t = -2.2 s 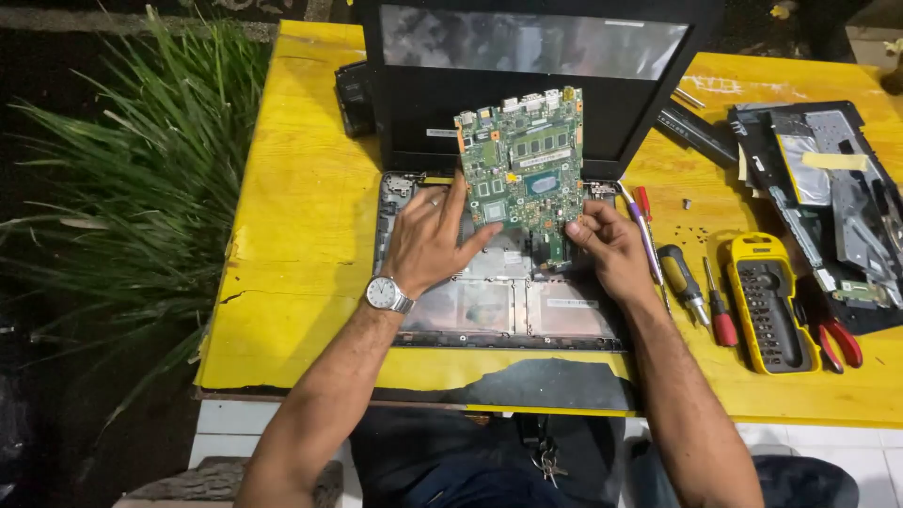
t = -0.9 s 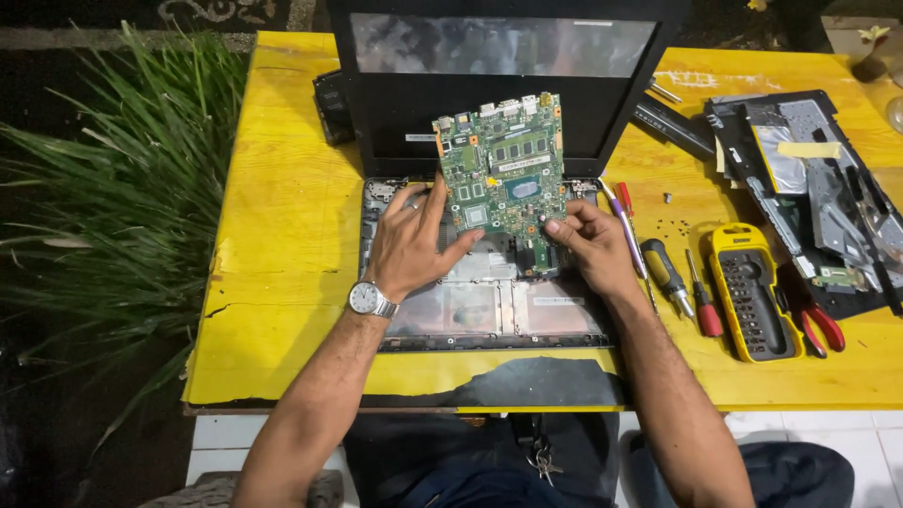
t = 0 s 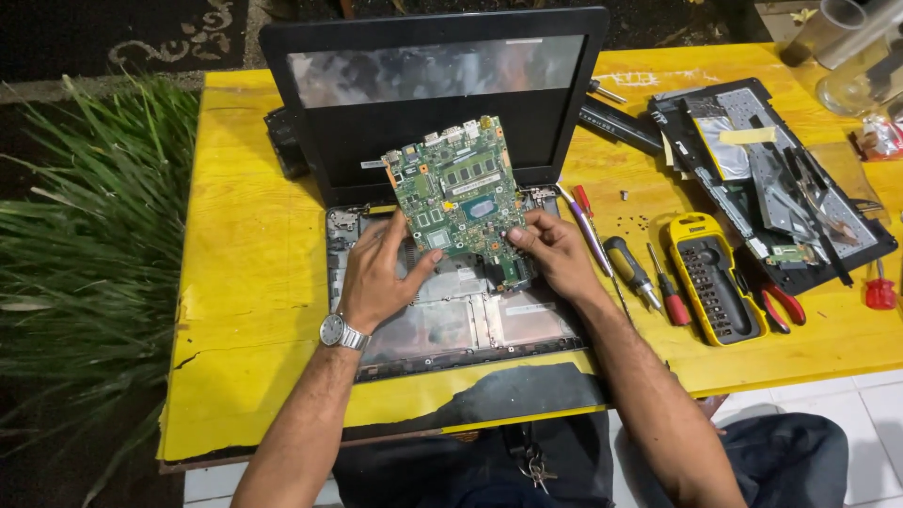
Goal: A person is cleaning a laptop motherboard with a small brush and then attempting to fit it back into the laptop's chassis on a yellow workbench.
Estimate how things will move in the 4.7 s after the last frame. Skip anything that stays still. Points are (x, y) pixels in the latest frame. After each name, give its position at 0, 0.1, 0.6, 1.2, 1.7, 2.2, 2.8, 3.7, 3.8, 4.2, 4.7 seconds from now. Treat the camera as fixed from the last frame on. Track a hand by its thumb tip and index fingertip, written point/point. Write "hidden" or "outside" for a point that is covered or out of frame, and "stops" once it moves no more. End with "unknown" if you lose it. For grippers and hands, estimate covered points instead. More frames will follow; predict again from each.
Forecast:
green laptop motherboard: (460, 196) (459, 196) (457, 201) (453, 211) (459, 225) (466, 210) (445, 206) (436, 209) (435, 208) (437, 206) (420, 197)
white and purple toothbrush: (587, 230) (587, 230) (587, 230) (587, 230) (587, 230) (587, 230) (577, 207) (597, 181) (583, 186) (510, 218) (525, 225)
left hand: (433, 257)/(405, 206) (435, 255)/(406, 208) (410, 246)/(411, 226) (398, 233)/(410, 236) (391, 225)/(414, 215) (430, 250)/(435, 243) (408, 242)/(415, 213) (403, 241)/(410, 225) (405, 240)/(412, 224) (410, 241)/(416, 238) (393, 236)/(397, 237)
right hand: (514, 234)/(511, 231) (516, 231)/(511, 231) (520, 234)/(512, 231) (510, 258)/(506, 253) (507, 255)/(506, 248) (501, 254)/(501, 241) (573, 219)/(581, 215) (599, 188)/(602, 180) (582, 195)/(583, 186) (516, 226)/(508, 216) (525, 228)/(528, 227)

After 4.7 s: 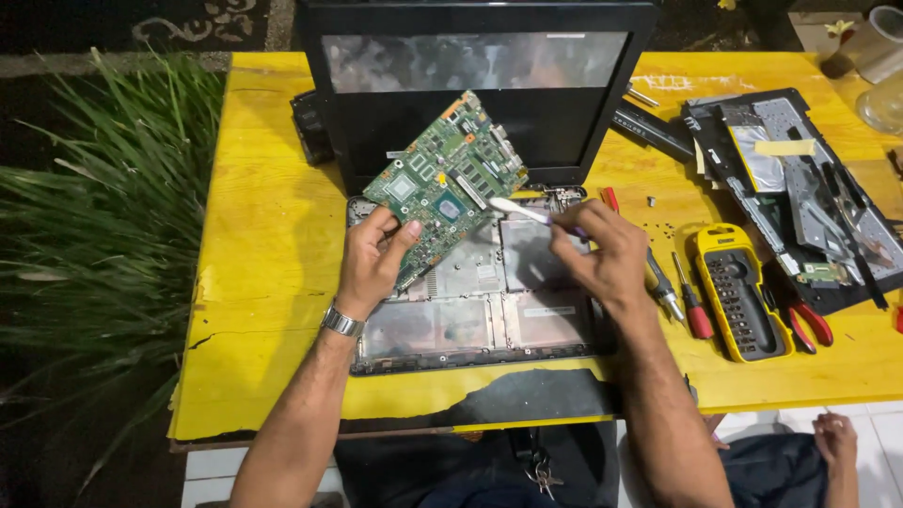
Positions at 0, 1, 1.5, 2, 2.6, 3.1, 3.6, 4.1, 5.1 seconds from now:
green laptop motherboard: (444, 188) (464, 199) (475, 211) (481, 216) (478, 222) (479, 220) (469, 211) (473, 214) (444, 190)
white and purple toothbrush: (550, 222) (545, 202) (549, 195) (562, 181) (549, 192) (571, 179) (562, 197) (567, 193) (569, 211)
left hand: (416, 226)/(418, 227) (435, 233)/(439, 229) (448, 240)/(451, 238) (450, 242)/(453, 240) (450, 247)/(453, 245) (446, 246)/(450, 241) (437, 239)/(444, 232) (440, 242)/(443, 245) (412, 225)/(420, 226)
right hand: (550, 225)/(553, 224) (545, 208)/(545, 203) (550, 201)/(551, 195) (564, 188)/(563, 179) (550, 201)/(552, 191) (575, 190)/(574, 182) (567, 202)/(566, 194) (574, 202)/(574, 192) (573, 213)/(576, 209)

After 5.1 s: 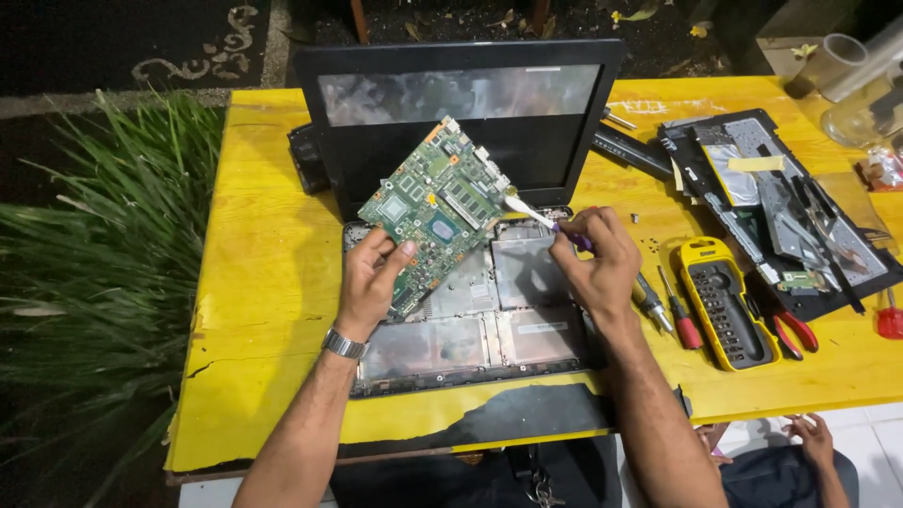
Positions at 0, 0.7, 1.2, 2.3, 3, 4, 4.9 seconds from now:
white and purple toothbrush: (556, 229) (541, 226) (536, 241) (504, 253) (491, 259) (509, 252) (529, 266)
left hand: (406, 246)/(414, 246) (411, 239)/(415, 244) (405, 239)/(410, 225) (403, 241)/(408, 235) (402, 242)/(409, 231) (415, 243)/(414, 243) (424, 260)/(425, 248)
right hand: (560, 230)/(562, 227) (544, 230)/(547, 232) (535, 245)/(540, 245) (508, 260)/(512, 262) (498, 267)/(498, 261) (513, 260)/(515, 255) (487, 282)/(496, 278)

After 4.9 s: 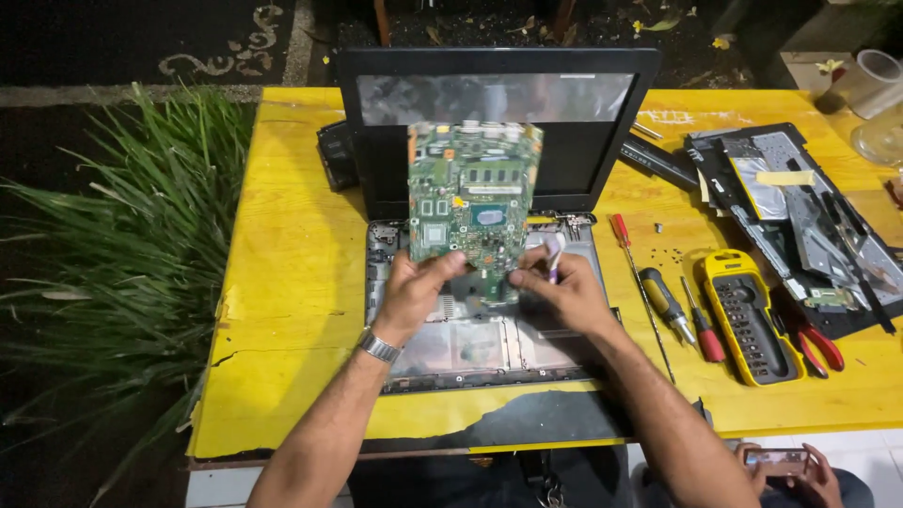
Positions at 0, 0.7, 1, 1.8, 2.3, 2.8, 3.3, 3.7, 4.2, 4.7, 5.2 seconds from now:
green laptop motherboard: (474, 202) (454, 193) (439, 183) (434, 180) (423, 176) (423, 175) (407, 170) (409, 176) (412, 184) (416, 184) (397, 181)
white and purple toothbrush: (553, 268) (566, 242) (561, 238) (559, 242) (555, 244) (538, 256) (561, 239) (547, 235) (568, 222) (569, 224) (581, 233)
left hand: (448, 258)/(450, 246) (442, 246)/(449, 236) (437, 241)/(443, 232) (436, 240)/(442, 228) (426, 235)/(430, 225) (429, 233)/(434, 223) (419, 231)/(422, 216) (426, 233)/(428, 212) (439, 236)/(454, 228) (443, 238)/(459, 250) (427, 243)/(433, 225)
right hand: (510, 282)/(519, 279) (566, 242)/(573, 237) (560, 240)/(572, 239) (558, 242)/(570, 244) (554, 245)/(566, 248) (541, 257)/(553, 258) (561, 238)/(572, 242) (549, 237)/(559, 238) (569, 225)/(581, 228) (570, 225)/(579, 226) (581, 232)/(592, 234)

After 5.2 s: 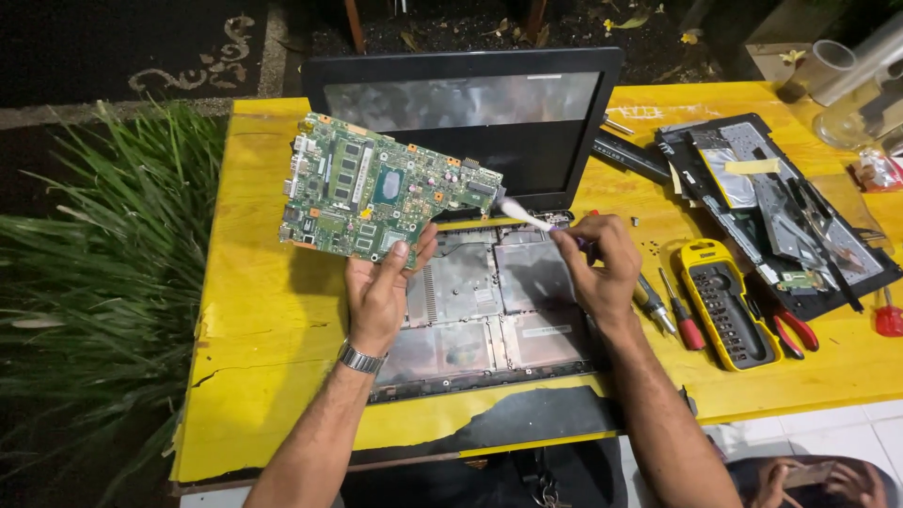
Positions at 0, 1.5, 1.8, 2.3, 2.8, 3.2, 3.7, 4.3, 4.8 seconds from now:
green laptop motherboard: (370, 189) (384, 194) (392, 195) (388, 194) (389, 196) (400, 197) (398, 190) (409, 189) (425, 190)
white and purple toothbrush: (555, 230) (544, 233) (542, 223) (548, 220) (558, 217) (548, 220) (489, 256) (492, 250) (483, 253)
left hand: (403, 249)/(408, 231) (410, 237)/(428, 274) (415, 242)/(437, 239) (410, 242)/(432, 252) (412, 243)/(436, 238) (419, 250)/(438, 239) (409, 249)/(422, 224) (403, 255)/(420, 267) (429, 276)/(436, 252)
right hand: (555, 229)/(566, 231) (544, 231)/(552, 232) (542, 223)/(551, 225) (548, 220)/(557, 224) (562, 218)/(569, 223) (551, 221)/(559, 227) (495, 262)/(497, 258) (502, 256)/(501, 252) (491, 260)/(490, 253)

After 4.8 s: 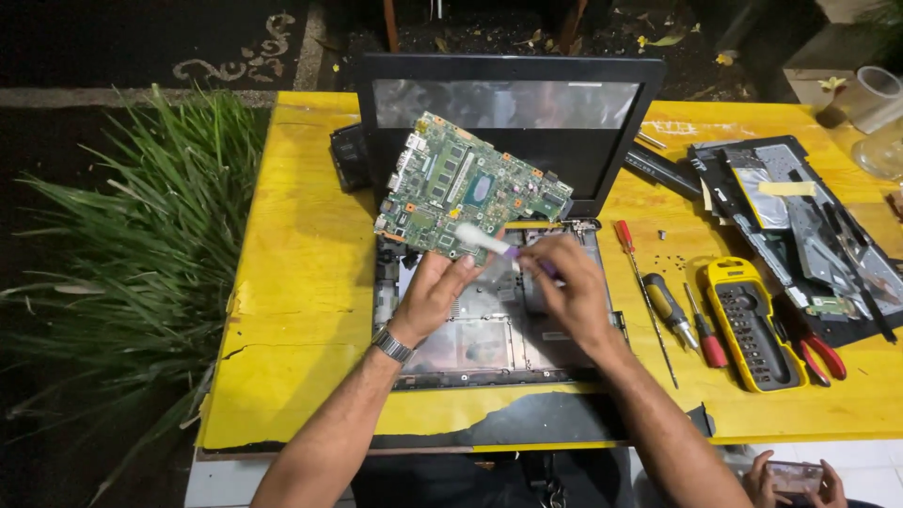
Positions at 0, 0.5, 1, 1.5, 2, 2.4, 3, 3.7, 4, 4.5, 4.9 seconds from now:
green laptop motherboard: (459, 188) (466, 196) (435, 236) (427, 212) (415, 204) (400, 202) (403, 204) (406, 206) (399, 206) (394, 204) (403, 199)
white and purple toothbrush: (514, 253) (596, 225) (594, 288) (578, 297) (548, 279) (529, 264) (543, 251) (536, 267) (539, 261) (541, 252) (546, 249)
left hand: (456, 272)/(464, 250) (463, 248)/(477, 252) (437, 262)/(440, 234) (463, 301)/(464, 280) (438, 255)/(453, 257) (425, 256)/(440, 246) (427, 258)/(443, 246) (429, 246)/(462, 235) (426, 248)/(460, 223) (420, 256)/(434, 260) (426, 254)/(446, 237)
right hand: (521, 260)/(521, 253) (575, 243)/(578, 237) (535, 274)/(543, 264) (532, 269)/(533, 266) (523, 282)/(527, 243) (534, 266)/(537, 264) (550, 252)/(554, 251) (543, 263)/(547, 264) (542, 260)/(546, 262) (545, 254)/(549, 253) (551, 252)/(553, 251)

